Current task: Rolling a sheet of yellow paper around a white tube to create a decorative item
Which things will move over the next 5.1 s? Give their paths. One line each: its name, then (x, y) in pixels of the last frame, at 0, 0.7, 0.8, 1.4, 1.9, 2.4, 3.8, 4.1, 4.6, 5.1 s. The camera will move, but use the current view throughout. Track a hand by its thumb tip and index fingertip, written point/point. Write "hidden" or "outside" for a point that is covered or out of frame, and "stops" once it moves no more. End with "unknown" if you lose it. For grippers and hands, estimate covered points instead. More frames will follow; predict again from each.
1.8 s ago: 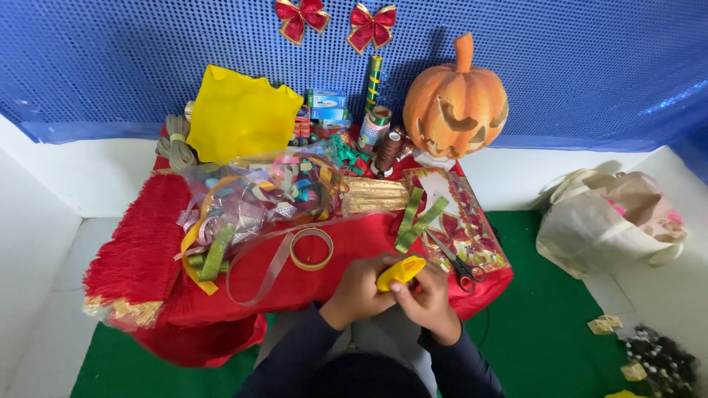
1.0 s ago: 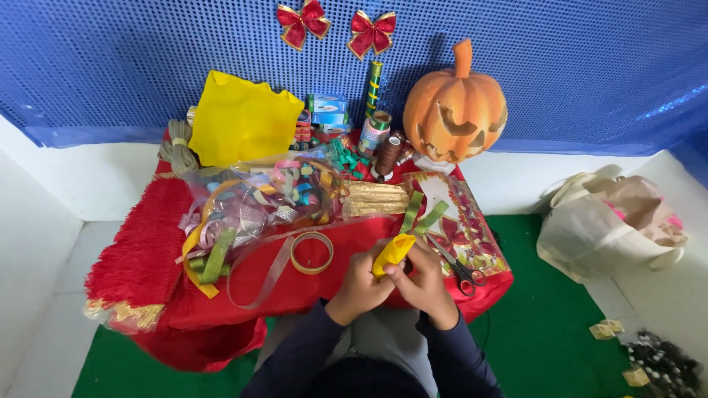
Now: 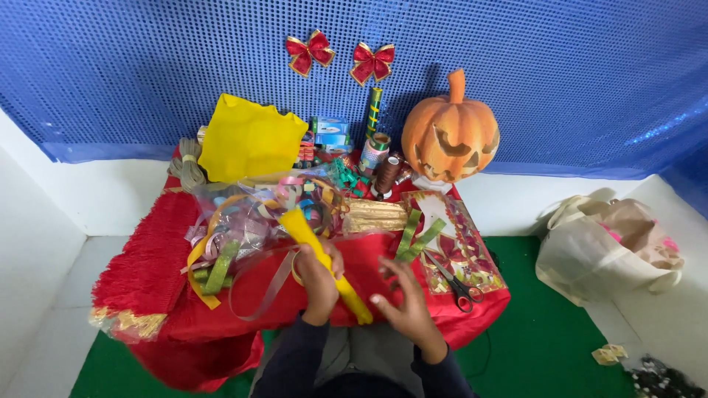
yellow paper-wrapped tube: (329, 269) (302, 270) (303, 271) (344, 275) (367, 280) (372, 282) (373, 277) (371, 278) stops
left hand: (302, 248)/(330, 256) (250, 255)/(286, 255) (253, 257)/(287, 256) (350, 278)/(354, 273) (376, 289)/(371, 272) (384, 289)/(375, 277) (382, 280)/(375, 276) (379, 279)/(374, 279) (377, 285)/(372, 276) (382, 281)/(378, 278)
right hand: (373, 295)/(380, 259) (360, 308)/(368, 308) (364, 308)/(364, 308) (388, 303)/(380, 290) (384, 308)/(379, 279) (388, 316)/(385, 289) (385, 298)/(384, 276) (378, 291)/(381, 275) (380, 286)/(376, 280) (383, 290)/(385, 284)

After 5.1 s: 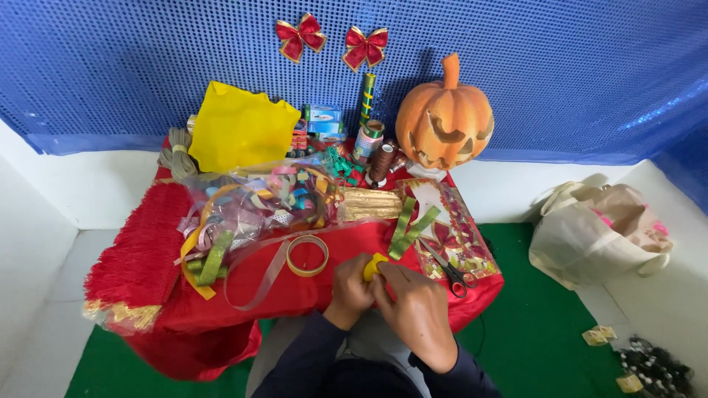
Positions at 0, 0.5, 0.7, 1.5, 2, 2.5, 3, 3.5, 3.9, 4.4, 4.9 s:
yellow paper-wrapped tube: (370, 272) (372, 275) (371, 276) (371, 278) (372, 282) (372, 285) (371, 287) (372, 288) (371, 289) (359, 286) (365, 277)
left hand: (378, 270)/(374, 268) (392, 276)/(380, 269) (395, 277)/(380, 272) (396, 284)/(388, 272) (396, 292)/(388, 276) (397, 294)/(391, 278) (396, 296)/(390, 281) (396, 296)/(395, 280) (396, 299)/(393, 286) (394, 300)/(383, 284) (373, 277)/(380, 276)
right hand: (379, 279)/(381, 273) (398, 279)/(387, 272) (397, 278)/(391, 269) (401, 270)/(392, 259) (417, 264)/(398, 265) (401, 276)/(387, 275) (407, 274)/(377, 277) (398, 280)/(379, 284) (399, 287)/(380, 290) (399, 290)/(378, 287) (385, 282)/(383, 257)

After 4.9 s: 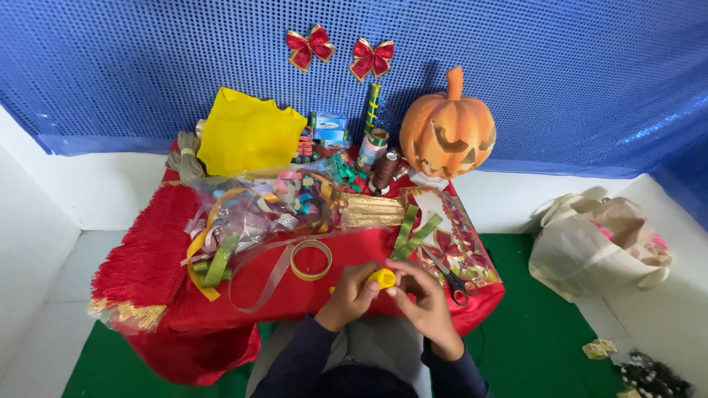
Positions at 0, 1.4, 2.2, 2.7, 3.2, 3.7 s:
right hand: (388, 288)/(388, 264) (380, 283)/(377, 272) (398, 283)/(392, 283) (398, 289)/(398, 281) (390, 301)/(391, 288) (399, 304)/(396, 289)

